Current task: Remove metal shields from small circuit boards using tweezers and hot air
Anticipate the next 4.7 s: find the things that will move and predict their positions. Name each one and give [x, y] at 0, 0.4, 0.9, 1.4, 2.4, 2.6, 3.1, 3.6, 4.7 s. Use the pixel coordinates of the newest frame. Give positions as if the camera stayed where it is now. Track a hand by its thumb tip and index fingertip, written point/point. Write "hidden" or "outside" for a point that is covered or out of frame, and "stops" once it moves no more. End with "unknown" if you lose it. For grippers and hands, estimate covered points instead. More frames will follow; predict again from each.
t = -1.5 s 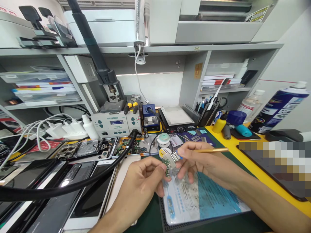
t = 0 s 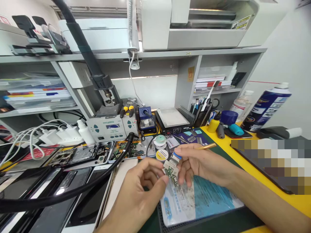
small green circuit board with metal shield: [173, 169] [176, 175] [166, 170] [164, 170] [173, 190] stops
gold-handled precision knife: [200, 149] [195, 156] [201, 157] [198, 135] [189, 145] [187, 150] [181, 162] stops
left hand: [168, 178]/[166, 171] [167, 180]/[176, 176] [169, 172]/[166, 182] [168, 173]/[165, 184] [169, 198]/[174, 184] [166, 197]/[172, 180] [164, 195]/[168, 191] [164, 193]/[167, 193] [162, 187]/[171, 184]
right hand: [173, 150]/[179, 165] [171, 156]/[175, 179] [175, 155]/[173, 155] [184, 140]/[178, 150] [178, 156]/[181, 166] [178, 164]/[182, 173] [171, 182]/[176, 187] [172, 183]/[176, 190] [174, 181]/[177, 188]

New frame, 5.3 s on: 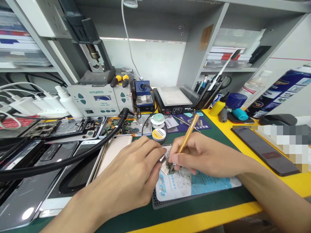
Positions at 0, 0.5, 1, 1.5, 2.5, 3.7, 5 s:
left hand: [161, 163]/[167, 161] [161, 162]/[167, 162] [161, 163]/[167, 161] [161, 162]/[166, 161] [161, 163]/[166, 162] [161, 163]/[165, 162] [163, 174]/[169, 178]
right hand: [172, 160]/[175, 168] [172, 160]/[176, 168] [174, 160]/[176, 166] [173, 162]/[177, 168] [172, 160]/[176, 167] [171, 163]/[178, 167] [170, 167]/[179, 170]

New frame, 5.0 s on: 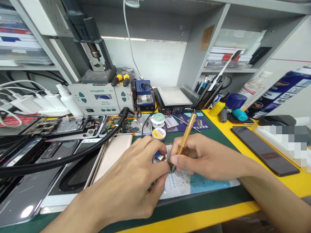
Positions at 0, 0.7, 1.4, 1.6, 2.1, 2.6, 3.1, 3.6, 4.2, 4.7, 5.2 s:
small green circuit board with metal shield: [164, 161] [164, 161] [169, 166] [169, 165] [170, 162] [167, 156] [163, 146] [162, 147] stops
gold-handled precision knife: [184, 140] [184, 138] [207, 140] [206, 158] [207, 159] [207, 157] [206, 147] [205, 145] stops
left hand: [163, 172]/[168, 177] [163, 171]/[170, 175] [159, 165]/[166, 161] [160, 162]/[166, 161] [161, 161]/[168, 161] [163, 155]/[169, 146] [161, 140]/[162, 133] [162, 136]/[162, 130] [162, 134]/[161, 130] stops
right hand: [170, 165]/[178, 168] [170, 164]/[176, 166] [181, 154]/[179, 152] [184, 167]/[178, 157] [186, 162]/[180, 159] [180, 160]/[177, 154] [174, 156]/[175, 153] [168, 155]/[175, 159] [166, 151]/[174, 158] [166, 154]/[174, 159] [168, 154]/[174, 159]

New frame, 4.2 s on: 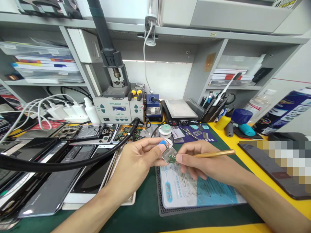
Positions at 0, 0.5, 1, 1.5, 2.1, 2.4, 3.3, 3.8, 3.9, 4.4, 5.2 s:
small green circuit board with metal shield: [169, 154] [169, 154] [169, 154] [169, 154] [167, 150] stops
left hand: [170, 144]/[169, 141] [170, 144]/[168, 142] [170, 144]/[169, 141] [169, 143]/[167, 139] [164, 140]/[163, 135] [163, 140]/[162, 135] [162, 141]/[159, 140] stops
right hand: [174, 161]/[181, 168] [173, 163]/[180, 168] [175, 163]/[181, 168] [175, 164]/[181, 169] [175, 158]/[180, 164] [175, 156]/[180, 162] [174, 155]/[180, 161] [174, 152]/[179, 159] [175, 152]/[180, 160] [176, 154]/[180, 161] [175, 151]/[179, 160]

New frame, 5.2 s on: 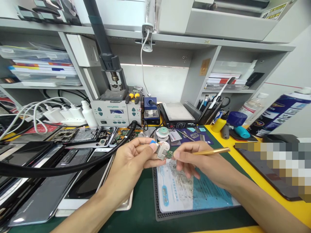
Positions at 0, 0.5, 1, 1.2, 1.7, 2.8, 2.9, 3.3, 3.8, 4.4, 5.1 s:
small green circuit board with metal shield: [163, 151] [163, 151] [163, 151] [163, 151] [163, 151] [163, 151] [162, 152] [162, 148] [170, 145] stops
gold-handled precision knife: [204, 153] [204, 152] [204, 152] [204, 152] [204, 153] [210, 151] [207, 154] [214, 155] [223, 145] stops
left hand: [158, 143]/[156, 142] [159, 143]/[156, 142] [159, 144]/[156, 142] [159, 142]/[156, 142] [158, 143]/[156, 142] [155, 138]/[159, 145] [154, 137]/[158, 146] [156, 139]/[161, 152] [164, 147]/[166, 151] stops
right hand: [171, 154]/[176, 163] [171, 153]/[177, 164] [171, 153]/[176, 163] [171, 152]/[176, 163] [171, 157]/[176, 163] [179, 145]/[174, 151] [175, 153]/[172, 147] [176, 145]/[176, 151] [183, 138]/[183, 147] [184, 137]/[185, 144] [182, 140]/[184, 145]

